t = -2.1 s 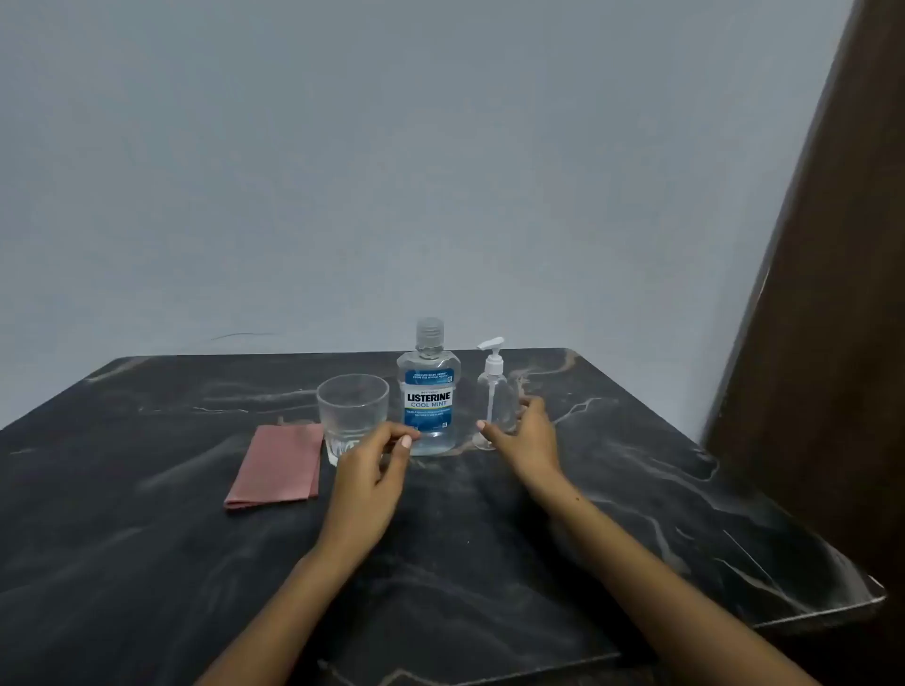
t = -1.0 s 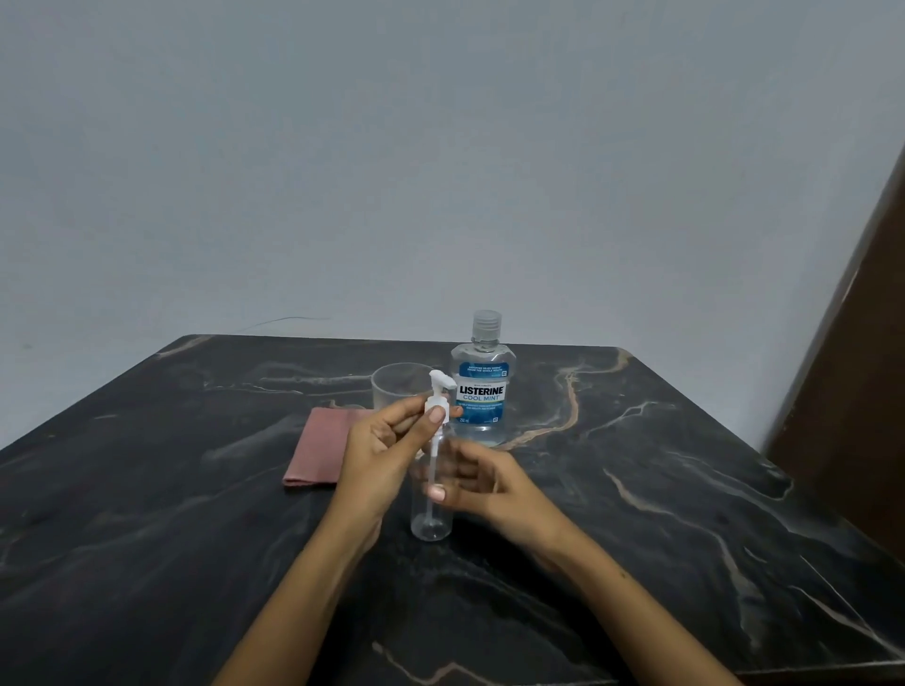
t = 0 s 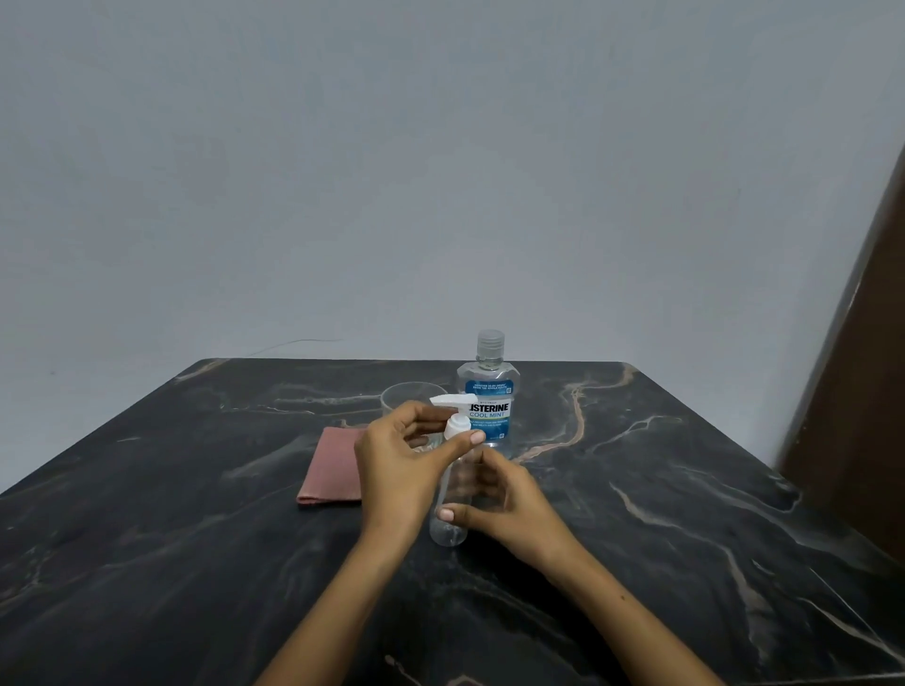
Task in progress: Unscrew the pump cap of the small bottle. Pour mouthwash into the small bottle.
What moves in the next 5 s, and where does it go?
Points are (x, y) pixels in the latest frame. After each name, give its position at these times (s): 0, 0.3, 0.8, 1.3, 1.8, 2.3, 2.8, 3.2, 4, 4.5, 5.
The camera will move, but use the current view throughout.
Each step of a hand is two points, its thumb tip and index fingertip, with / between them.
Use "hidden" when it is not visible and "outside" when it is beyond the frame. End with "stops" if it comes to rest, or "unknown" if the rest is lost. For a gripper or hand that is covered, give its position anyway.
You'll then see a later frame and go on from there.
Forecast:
white pump cap with tube: (457, 430) (464, 382) (472, 318) (510, 411) (541, 485) (525, 502) stops
Listerine mouthwash bottle: (488, 406) (488, 406) (488, 406) (488, 406) (488, 406) (488, 406) (488, 408) (496, 390) (562, 467) (555, 467) (547, 471)
translucent mouthwash cap: (491, 344) (491, 344) (491, 344) (491, 344) (491, 344) (491, 344) (490, 344) (501, 321) (552, 365) (540, 367) (511, 339)
left hand: (483, 434)/(458, 409) (494, 383)/(463, 367) (499, 317)/(468, 301) (528, 410)/(500, 385) (489, 476)/(438, 425) (482, 495)/(443, 460) (487, 506)/(443, 451) (484, 508)/(443, 455) (535, 360)/(529, 321) (553, 373)/(532, 338) (529, 351)/(497, 318)
right hand: (438, 512)/(450, 466) (438, 514)/(454, 469) (440, 515)/(452, 466) (490, 483)/(507, 420) (528, 514)/(536, 504) (516, 503)/(533, 496) (471, 411)/(505, 377) (481, 387)/(511, 361) (560, 445)/(549, 400) (541, 451)/(547, 402) (532, 459)/(544, 407)

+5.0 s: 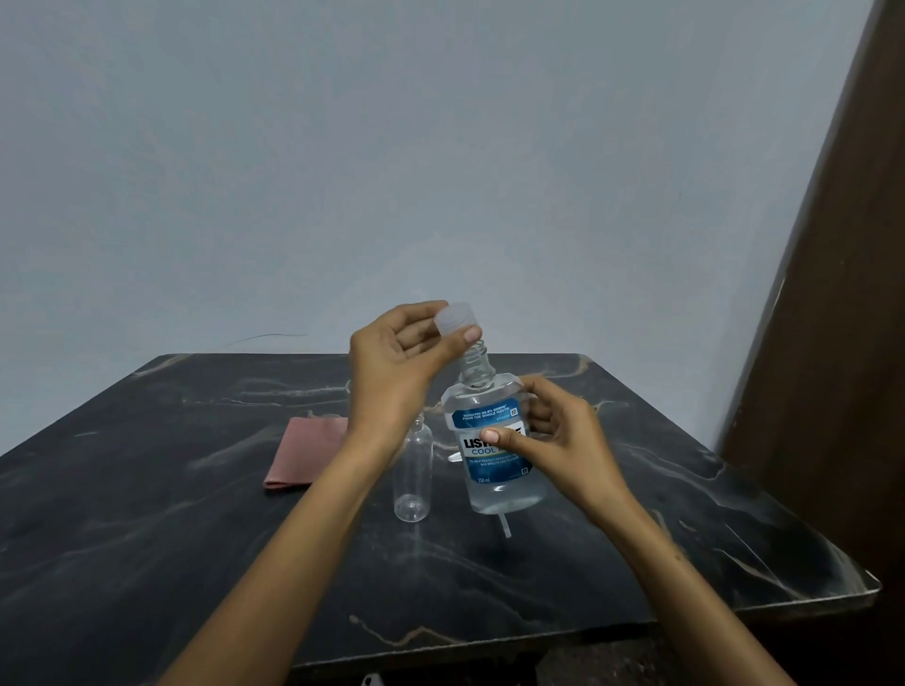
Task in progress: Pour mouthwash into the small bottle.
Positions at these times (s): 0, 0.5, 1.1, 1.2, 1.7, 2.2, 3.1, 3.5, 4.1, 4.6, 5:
Listerine mouthwash bottle: (492, 440) (491, 451) (494, 441) (497, 438) (495, 436) (495, 428) (497, 425) (498, 416) stops
translucent mouthwash cap: (457, 321) (361, 460) (365, 514) stops
left hand: (476, 334)/(450, 306) (388, 478)/(368, 434) (418, 517)/(396, 450) (427, 485)/(394, 420) (434, 456)/(413, 413) stops
right hand: (483, 434)/(495, 388) (487, 443)/(497, 396) (494, 435)/(500, 385) (493, 434)/(493, 380) (486, 428)/(460, 372) (486, 426)/(451, 377) (492, 421)/(452, 377) (494, 416)/(449, 376) stops

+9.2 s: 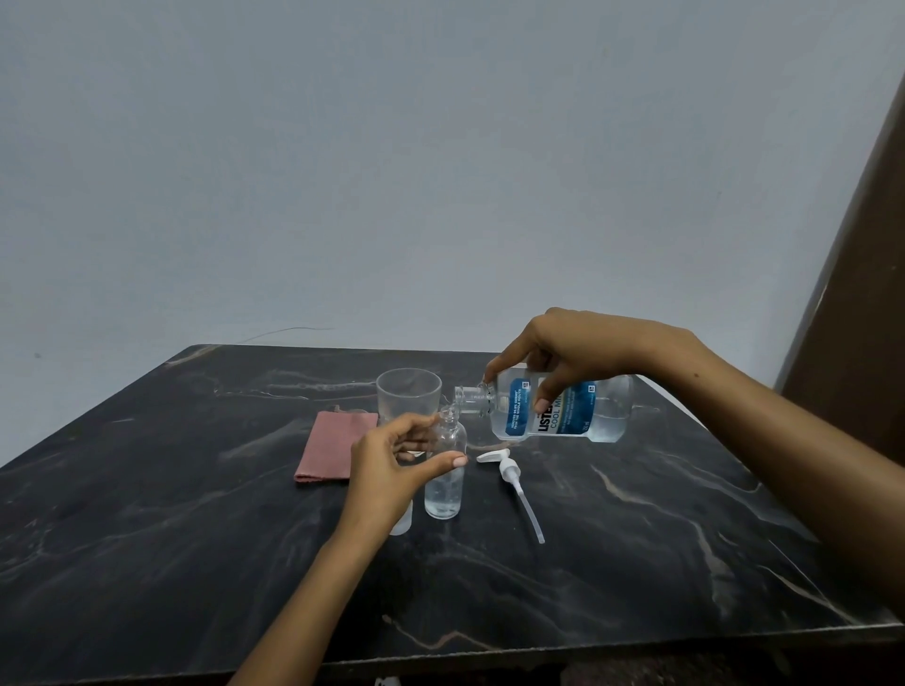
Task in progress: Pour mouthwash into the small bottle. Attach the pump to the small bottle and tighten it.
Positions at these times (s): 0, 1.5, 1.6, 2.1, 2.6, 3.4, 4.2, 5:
Listerine mouthwash bottle: (547, 405) (547, 402) (548, 401) (549, 400) (548, 397) (548, 400) (557, 431) (559, 435)
right hand: (530, 407)/(479, 376) (528, 403)/(480, 375) (527, 402)/(478, 374) (528, 402)/(479, 376) (528, 400)/(478, 375) (530, 401)/(481, 376) (556, 425)/(572, 378) (560, 440)/(600, 397)

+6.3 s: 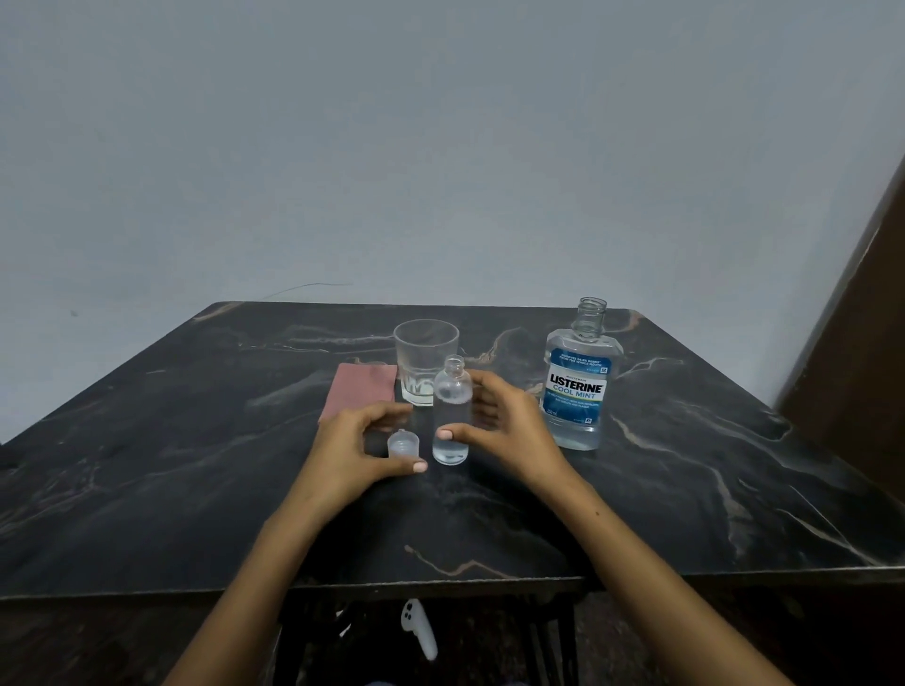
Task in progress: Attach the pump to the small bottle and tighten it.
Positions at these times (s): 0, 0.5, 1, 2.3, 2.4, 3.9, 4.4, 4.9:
white pump cap with tube: hidden (523, 420) (491, 346) (442, 350) (446, 366) stops
left hand: (427, 466)/(416, 408) (471, 407)/(450, 367) (460, 412)/(443, 364) (460, 410)/(443, 370) (461, 410)/(444, 369) (462, 411)/(446, 374) stops
right hand: (436, 435)/(452, 375) (520, 434)/(525, 415) (494, 387)/(498, 367) (437, 349)/(449, 319) (435, 347)/(447, 317) (431, 377)/(458, 328) (447, 372)/(460, 317) (441, 384)/(441, 352)

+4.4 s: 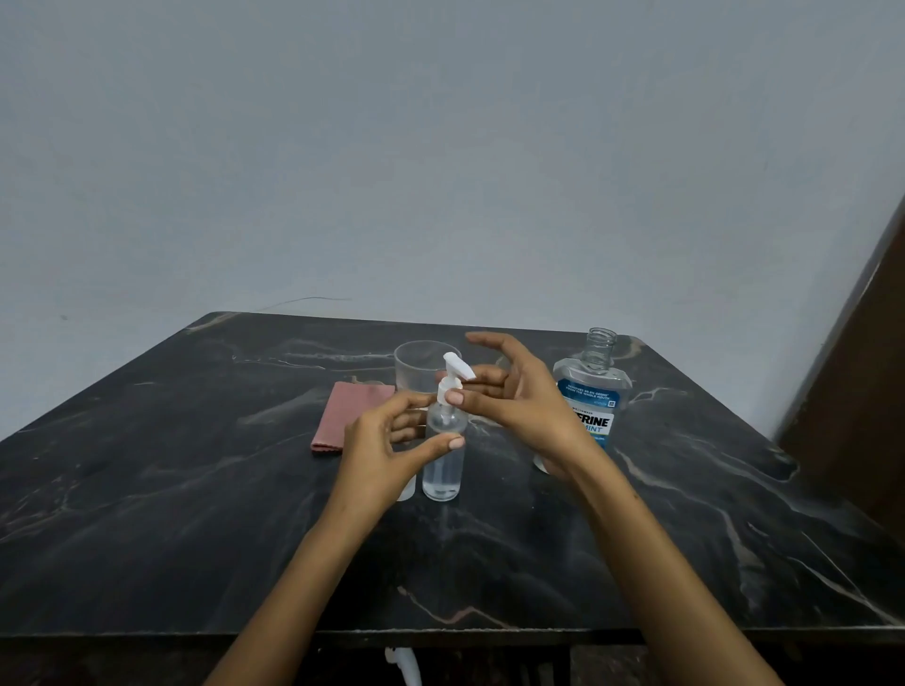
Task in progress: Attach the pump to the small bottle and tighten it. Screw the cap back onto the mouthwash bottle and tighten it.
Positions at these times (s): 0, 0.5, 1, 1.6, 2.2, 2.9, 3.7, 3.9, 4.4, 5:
translucent mouthwash cap: (407, 488) (407, 488) (404, 485) (400, 482) (562, 469) (613, 334) (596, 342) (597, 344) (594, 345) (593, 356)
left hand: (463, 442)/(447, 401) (467, 445)/(446, 406) (470, 439)/(439, 411) (417, 494)/(416, 457) (572, 461)/(542, 464) (598, 404)/(585, 362) (593, 407)/(578, 363) (596, 407)/(578, 363) (599, 406)/(578, 365) (508, 432)/(465, 380)
right hand: (449, 400)/(464, 342) (443, 412)/(443, 378) (438, 395)/(433, 365) (456, 420)/(475, 365) (530, 493)/(549, 441) (610, 345)/(595, 316) (589, 350)/(569, 315) (566, 338)/(588, 329) (572, 340)/(593, 330) (549, 344)/(559, 337)

